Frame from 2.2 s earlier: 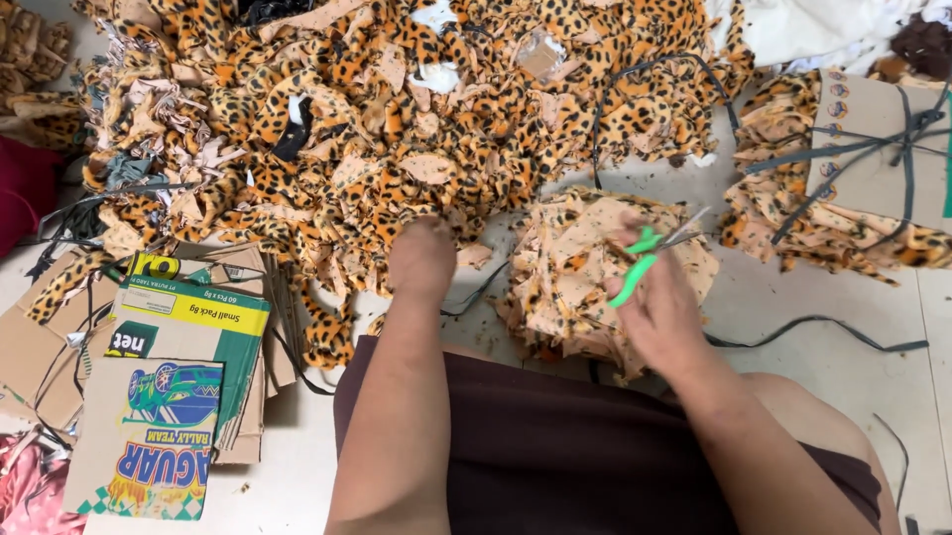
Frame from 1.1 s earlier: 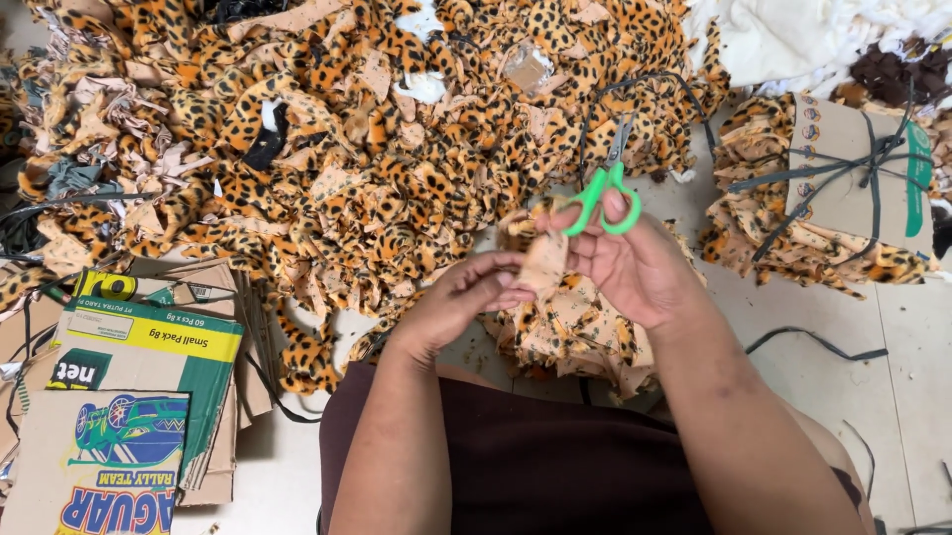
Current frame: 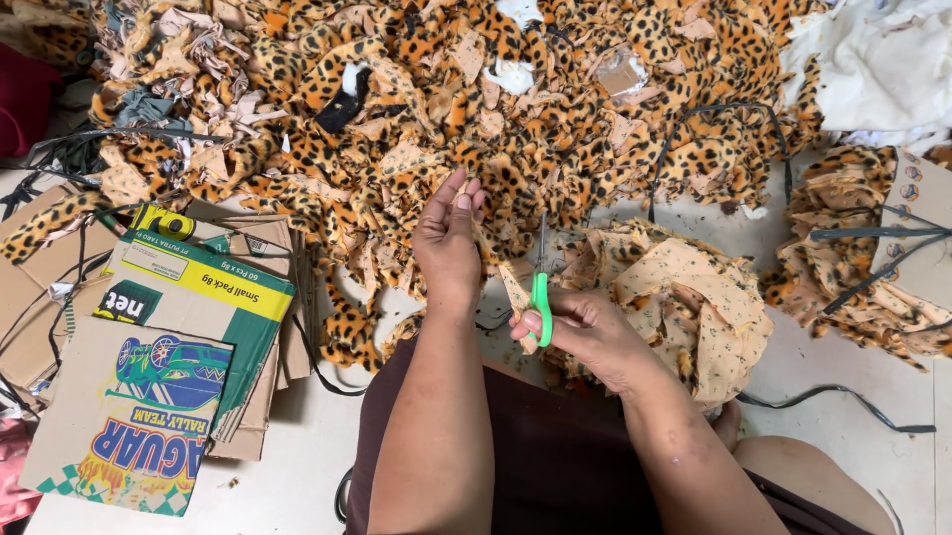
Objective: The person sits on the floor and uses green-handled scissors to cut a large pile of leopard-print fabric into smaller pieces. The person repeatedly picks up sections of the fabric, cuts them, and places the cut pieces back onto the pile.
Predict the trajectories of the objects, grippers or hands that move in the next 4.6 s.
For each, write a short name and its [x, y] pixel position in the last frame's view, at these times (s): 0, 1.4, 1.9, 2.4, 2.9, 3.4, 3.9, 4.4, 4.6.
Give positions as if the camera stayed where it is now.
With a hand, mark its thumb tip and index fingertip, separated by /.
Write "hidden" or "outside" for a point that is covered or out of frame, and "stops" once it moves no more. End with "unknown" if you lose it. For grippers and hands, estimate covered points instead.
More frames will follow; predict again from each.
green-handled scissors: [541, 290] [553, 147] [530, 269] [533, 247] [529, 238] [517, 251] [714, 328] [911, 374] [845, 364]
leopard-print fabric strip with tan backing: hidden [514, 259] [499, 193] [509, 179] [509, 185] [494, 196] [476, 204] [777, 361] [760, 408]
left hand: [462, 197]/[461, 169] [521, 231]/[547, 241] [498, 192]/[526, 171] [529, 192]/[537, 186] [516, 201]/[509, 192] [486, 204]/[491, 196] [476, 214]/[470, 214] [735, 386]/[745, 381] [720, 458]/[732, 456]
right hand: [520, 321]/[510, 335] [550, 185]/[552, 195] [541, 275]/[501, 315] [542, 255]/[500, 285] [524, 251]/[504, 272] [513, 257]/[490, 291] [721, 365]/[657, 366] [915, 398]/[809, 376] [854, 380]/[758, 351]

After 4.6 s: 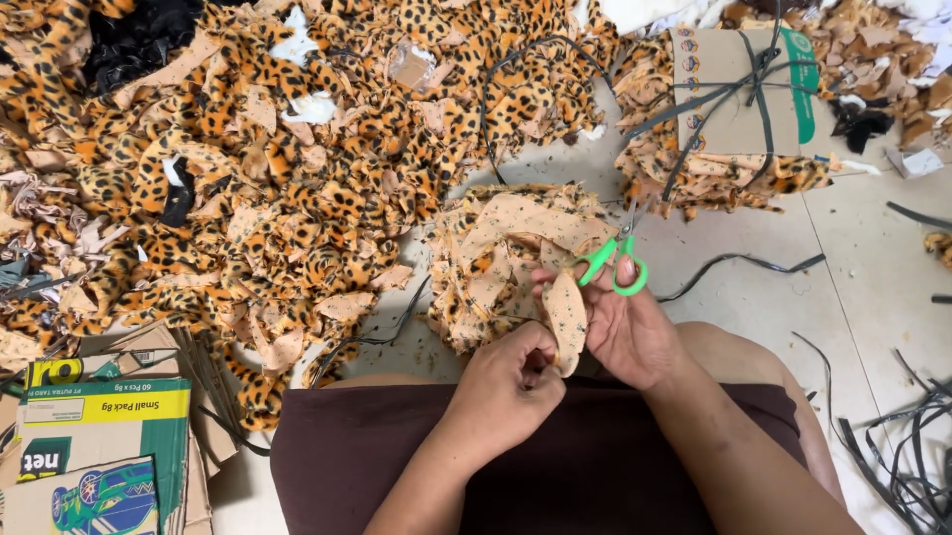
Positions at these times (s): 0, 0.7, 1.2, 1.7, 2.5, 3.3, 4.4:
green-handled scissors: [619, 251] [582, 244] [559, 219] [494, 185] [541, 184] [506, 242] [560, 221]
leopard-print fabric strip with tan backing: [565, 320] [555, 316] [514, 266] [474, 219] [491, 212] hidden hidden
left hand: [548, 377]/[551, 372] [505, 347]/[506, 338] [455, 253]/[462, 231] [450, 222]/[452, 204] [436, 216]/[445, 207] [486, 245]/[468, 211] [416, 237]/[407, 224]
right hand: [622, 263]/[558, 269] [562, 272]/[564, 247] [537, 258]/[537, 205] [476, 223]/[467, 181] [541, 212]/[542, 194] [490, 266]/[497, 226] [524, 256]/[483, 246]

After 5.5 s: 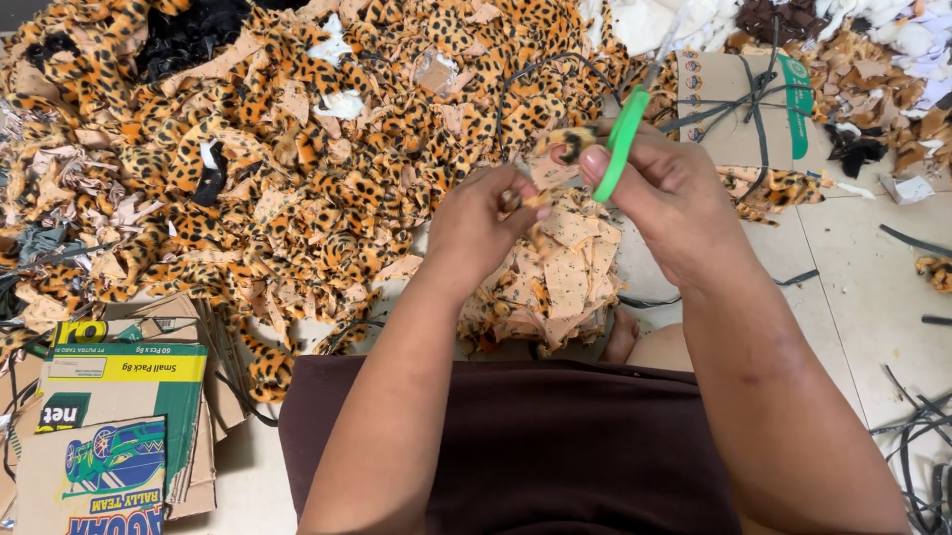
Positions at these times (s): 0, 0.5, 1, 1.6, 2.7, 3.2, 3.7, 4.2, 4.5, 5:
green-handled scissors: [629, 126] [576, 269] [588, 268] [627, 224] [638, 227] [599, 214] [639, 193] [635, 205] [633, 198] [625, 184]
leopard-print fabric piece: [553, 163] [544, 277] [548, 277] [512, 274] hidden hidden hidden hidden hidden hidden
orange spotted fabric scrap: hidden [559, 199] [559, 199] [559, 199] [559, 199] [559, 199] [586, 224] [587, 228] [583, 221] [579, 214]
left hand: [544, 216]/[532, 203] [507, 250]/[518, 229] [539, 294]/[539, 246] [505, 275]/[517, 259] [527, 306]/[537, 292] [525, 300]/[533, 283] [533, 299]/[532, 278] [568, 245]/[573, 197] [565, 209]/[572, 208] [564, 213]/[563, 214]
right hand: [591, 163]/[576, 174] [558, 297]/[551, 283] [566, 297]/[560, 288] [600, 232]/[599, 227] [612, 238]/[612, 230] [582, 230]/[581, 237] [608, 216]/[608, 202] [611, 222]/[605, 221] [607, 214]/[602, 200] [600, 203]/[597, 182]

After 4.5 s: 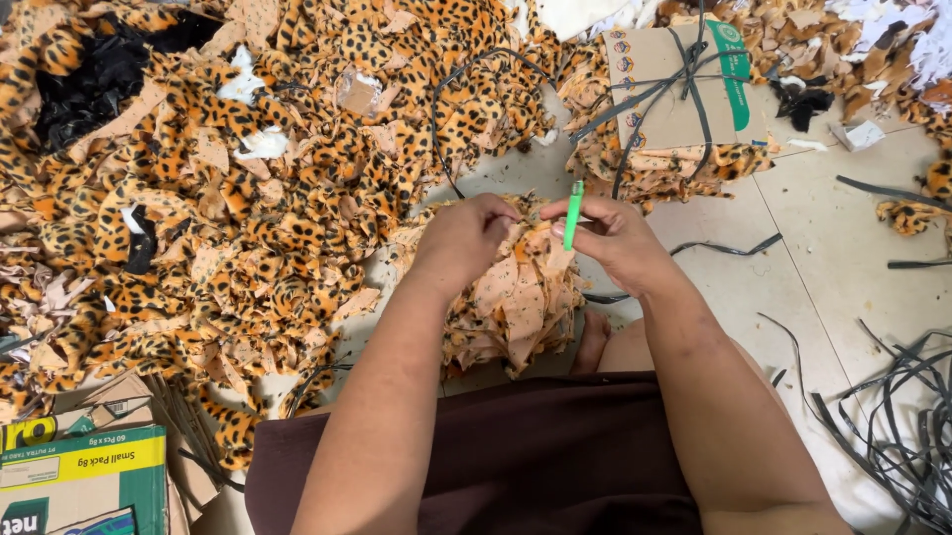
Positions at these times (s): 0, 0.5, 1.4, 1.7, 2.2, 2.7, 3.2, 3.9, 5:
green-handled scissors: [574, 208] [564, 194] [546, 201] [558, 251] [602, 227] [572, 202] [576, 210] [520, 255] [132, 196]
left hand: [507, 228]/[516, 224] [507, 232]/[509, 230] [505, 301]/[478, 302] [477, 282]/[472, 274] [470, 334]/[479, 308] [500, 265]/[483, 218] [494, 268]/[467, 222] [492, 296]/[476, 243] [193, 294]/[228, 251]
right hand: [550, 229]/[544, 212] [541, 218]/[536, 194] [526, 214]/[526, 220] [536, 266]/[537, 255] [576, 237]/[562, 241] [550, 216]/[532, 217] [543, 230]/[533, 219] [490, 275]/[509, 248] [115, 211]/[146, 233]

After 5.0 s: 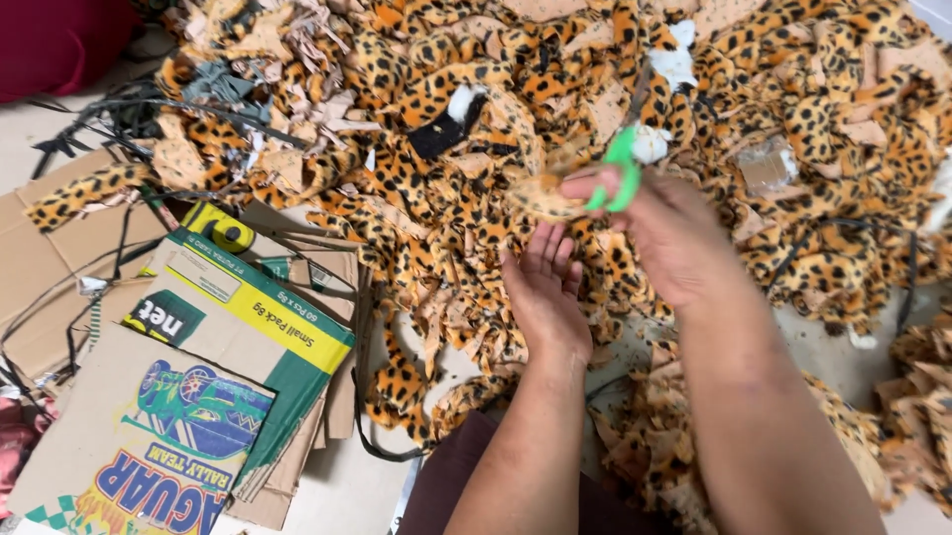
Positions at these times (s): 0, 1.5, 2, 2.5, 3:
green-handled scissors: [620, 160] outside outside outside [863, 393]
long leopard-print fabric scrap: [547, 193] outside outside [805, 450] [800, 437]
left hand: [502, 252]/[546, 224] outside outside outside/[761, 499] [793, 494]/[771, 488]
right hand: [604, 169]/[567, 191] outside outside outside [843, 403]/[826, 415]

